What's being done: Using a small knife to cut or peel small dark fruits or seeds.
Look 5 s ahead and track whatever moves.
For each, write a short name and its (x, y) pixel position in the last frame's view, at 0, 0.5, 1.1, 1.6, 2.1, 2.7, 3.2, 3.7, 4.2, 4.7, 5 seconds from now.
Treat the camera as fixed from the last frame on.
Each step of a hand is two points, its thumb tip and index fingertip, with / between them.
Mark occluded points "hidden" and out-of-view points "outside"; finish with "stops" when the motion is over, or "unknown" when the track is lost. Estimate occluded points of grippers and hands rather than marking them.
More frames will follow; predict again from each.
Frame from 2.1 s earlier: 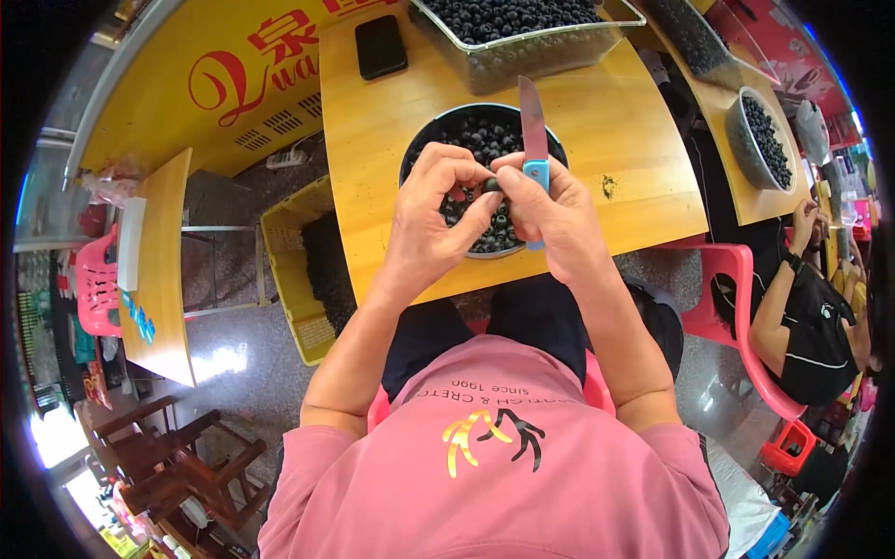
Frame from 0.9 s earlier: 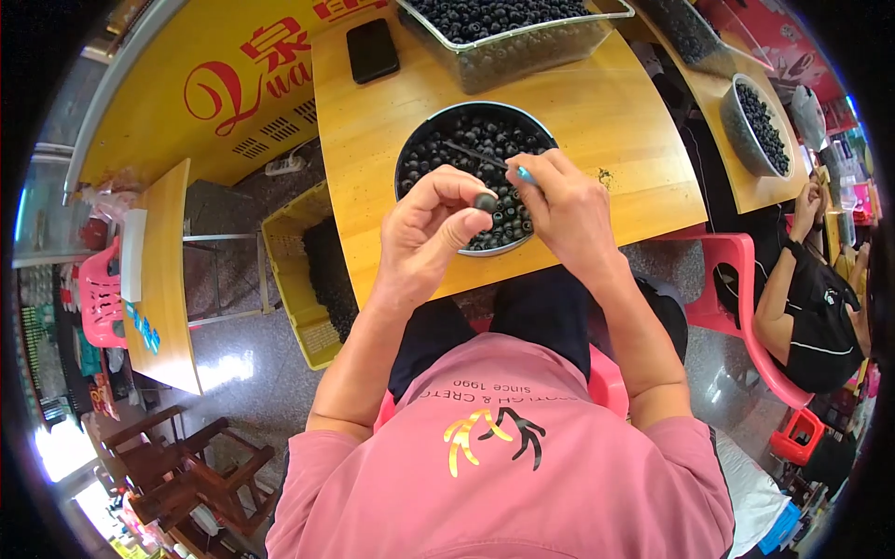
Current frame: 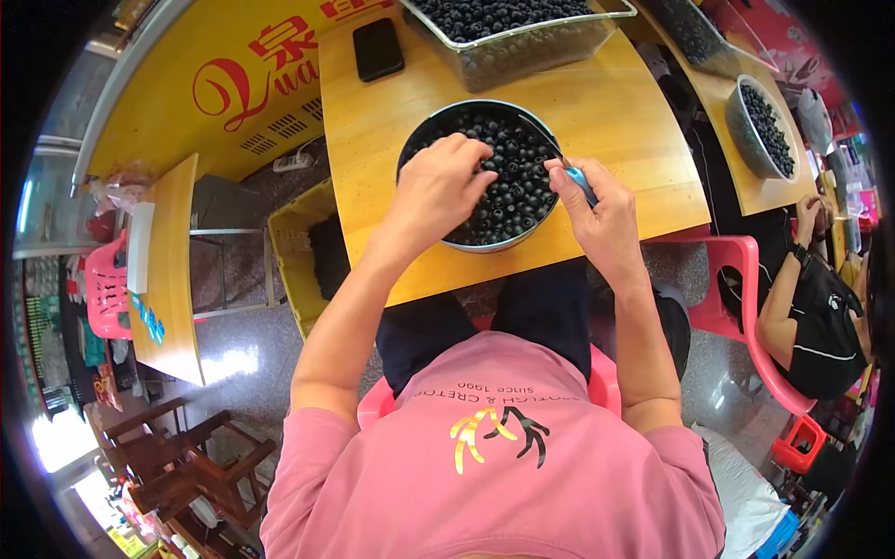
small knife with blue handle: (565, 164) (546, 158) (542, 151) (528, 173) (507, 183) (487, 194) (585, 153) (583, 165) (538, 156) (533, 154) (525, 154)
small dark round fruit: hidden (498, 176) (502, 176) (491, 177) (487, 180) (460, 222) hidden hidden hidden hidden hidden
left hand: (489, 174)/(482, 162) (498, 183)/(500, 165) (502, 191)/(502, 162) (495, 189)/(494, 175) (487, 192)/(488, 176) (454, 231)/(450, 210) (349, 203)/(336, 181) (474, 150)/(483, 130) (488, 193)/(508, 139) (495, 190)/(492, 162) (484, 193)/(495, 151)
right hand: (559, 172)/(558, 162) (521, 175)/(514, 165) (518, 166)/(505, 159) (516, 181)/(515, 166) (523, 185)/(518, 165) (472, 206)/(460, 214) (564, 158)/(550, 164) (564, 169)/(551, 175) (506, 175)/(503, 165) (504, 170)/(496, 161) (498, 171)/(492, 160)

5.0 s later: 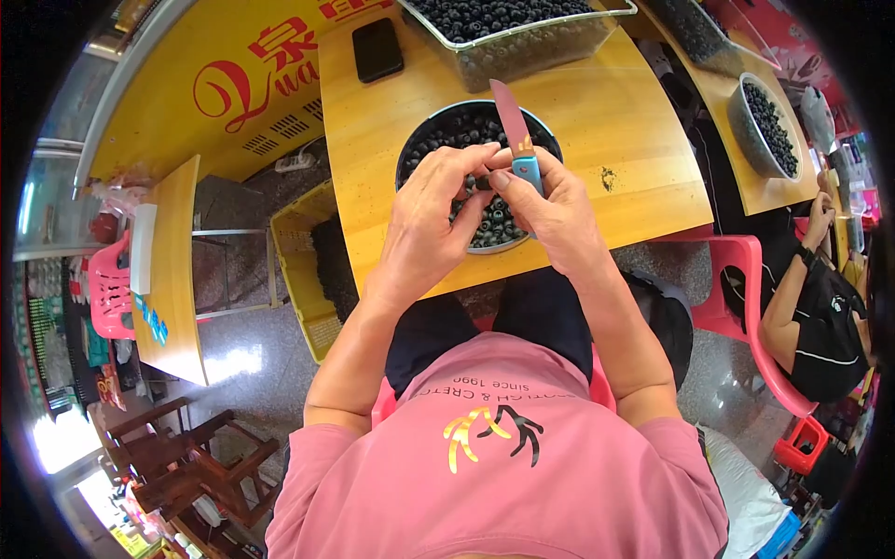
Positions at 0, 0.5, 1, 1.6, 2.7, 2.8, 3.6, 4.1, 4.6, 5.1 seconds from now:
small knife with blue handle: (523, 155) (525, 150) (497, 182) (544, 150) (570, 169) (547, 165) (532, 145) (501, 179) (516, 164) (568, 152)
small dark round fruit: (484, 182) (487, 179) (477, 175) (368, 206) hidden hidden hidden hidden hidden hidden
small dark round fruit: hidden hidden hidden hidden hidden (490, 177) (496, 175) (480, 171) (478, 197) hidden
left hand: (482, 195)/(493, 153) (489, 192)/(485, 173) (476, 193)/(474, 172) (375, 220)/(366, 207) (482, 186)/(483, 172) (485, 191)/(491, 170) (496, 190)/(489, 168) (480, 186)/(479, 171) (463, 205)/(463, 186) (328, 218)/(318, 205)
right hand: (497, 173)/(491, 161) (500, 168)/(491, 160) (511, 187)/(502, 164) (548, 159)/(544, 146) (562, 182)/(560, 167) (542, 179)/(539, 165) (506, 159)/(501, 150) (511, 186)/(509, 166) (529, 175)/(524, 158) (558, 160)/(554, 147)

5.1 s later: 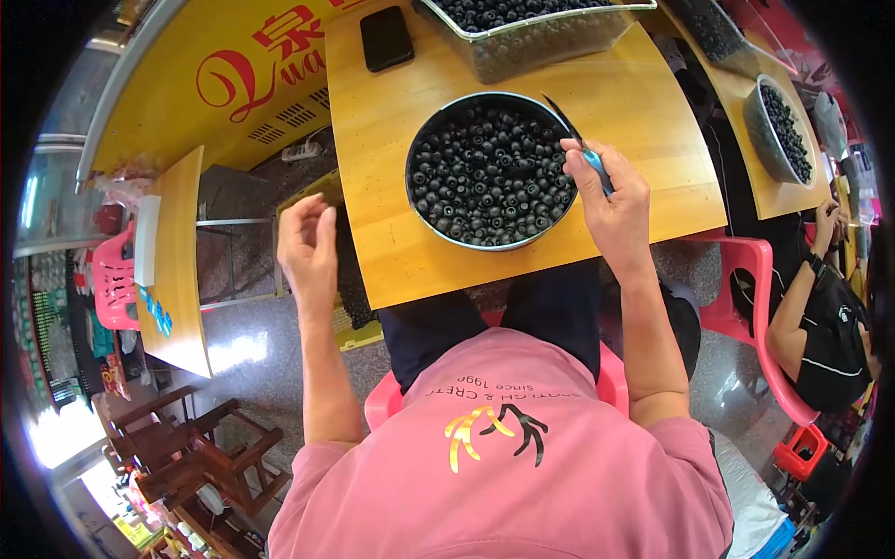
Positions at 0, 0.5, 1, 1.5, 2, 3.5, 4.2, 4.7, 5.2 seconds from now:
small knife with blue handle: (585, 150) (614, 172) (535, 151) (543, 153) (541, 150) (507, 188) (566, 152) (577, 167) (533, 156)
small dark round fruit: hidden hidden (510, 158) (499, 176) (501, 182) (486, 182) hidden hidden hidden
left hand: (334, 211)/(324, 198) (462, 172)/(458, 162) (497, 190)/(508, 149) (506, 192)/(499, 145) (506, 193)/(503, 171) (478, 193)/(480, 178) (335, 214)/(328, 201) (479, 171)/(484, 159) (492, 194)/(500, 172)
right hand: (574, 157)/(570, 144) (604, 177)/(596, 165) (511, 175)/(518, 146) (516, 170)/(509, 156) (513, 168)/(503, 155) (519, 195)/(513, 175) (562, 162)/(563, 148) (573, 180)/(572, 163) (505, 173)/(504, 157)

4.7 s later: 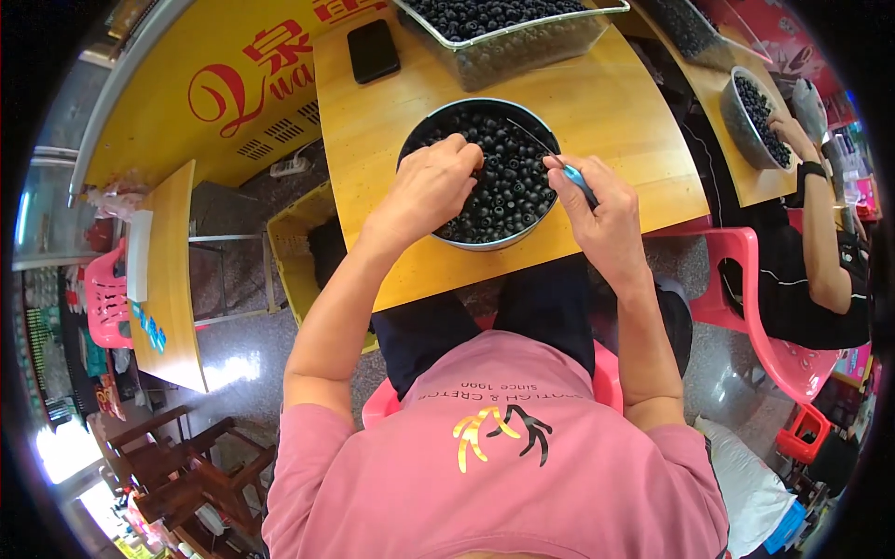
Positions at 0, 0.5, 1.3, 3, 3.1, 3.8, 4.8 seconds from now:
small knife with blue handle: (561, 164) (518, 155) (513, 150) (563, 153) (564, 153) (530, 150) (526, 148)
left hand: (467, 174)/(472, 162) (481, 193)/(488, 171) (482, 194)/(472, 172) (476, 185)/(467, 175) (484, 183)/(475, 174) (495, 181)/(486, 164) (487, 190)/(483, 172)
right hand: (557, 176)/(556, 160) (493, 172)/(491, 157) (491, 168)/(483, 155) (557, 158)/(555, 145) (557, 159)/(555, 146) (508, 167)/(498, 167) (507, 165)/(488, 159)

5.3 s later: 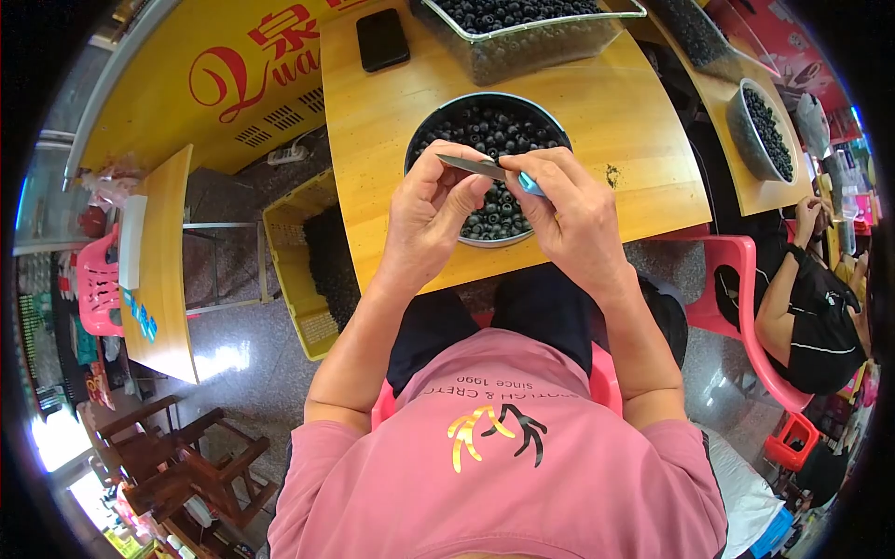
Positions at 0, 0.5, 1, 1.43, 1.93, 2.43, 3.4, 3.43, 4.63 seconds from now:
small knife with blue handle: (509, 175) (538, 145) (560, 149) (562, 155) (535, 159) (534, 158) (523, 157) (526, 157) (499, 174)
small dark round fruit: (485, 168) (395, 188) hidden hidden hidden hidden hidden hidden hidden
small dark round fruit: hidden hidden hidden (493, 170) (492, 167) (489, 177) (485, 190) (481, 183) (479, 210)
left hand: (483, 179)/(483, 165) (393, 199)/(394, 185) (439, 193)/(445, 178) (483, 182)/(490, 166) (486, 179)/(484, 156) (484, 190)/(484, 171) (480, 204)/(480, 188) (480, 202)/(479, 186) (475, 217)/(473, 196)
right hand: (520, 183)/(514, 161) (545, 159)/(543, 143) (559, 159)/(557, 145) (553, 169)/(549, 156) (506, 179)/(502, 162) (502, 177)/(500, 174) (525, 169)/(530, 160) (521, 172)/(525, 164) (519, 185)/(504, 166)

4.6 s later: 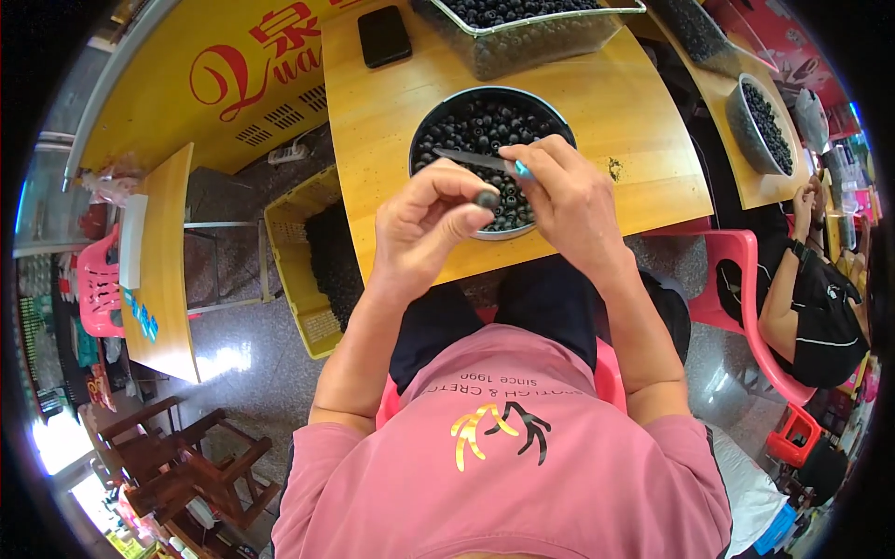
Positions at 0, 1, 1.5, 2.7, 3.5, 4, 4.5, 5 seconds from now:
small knife with blue handle: (505, 165) (606, 155) (588, 141) (554, 133) (531, 164) (526, 165) (571, 132) (588, 147)
small dark round fruit: hidden hidden hidden (514, 158) (507, 157) (510, 161) (374, 172) hidden
left hand: (481, 207)/(480, 186) (478, 147)/(486, 132) (493, 151)/(492, 141) (516, 176)/(514, 131) (510, 171)/(505, 155) (509, 173)/(506, 156) (382, 185)/(374, 172) (445, 157)/(445, 142)
right hand: (525, 176)/(509, 156) (597, 162)/(591, 150) (575, 151)/(562, 142) (526, 153)/(513, 136) (539, 174)/(533, 155) (537, 173)/(532, 153) (570, 143)/(567, 130) (580, 155)/(575, 144)

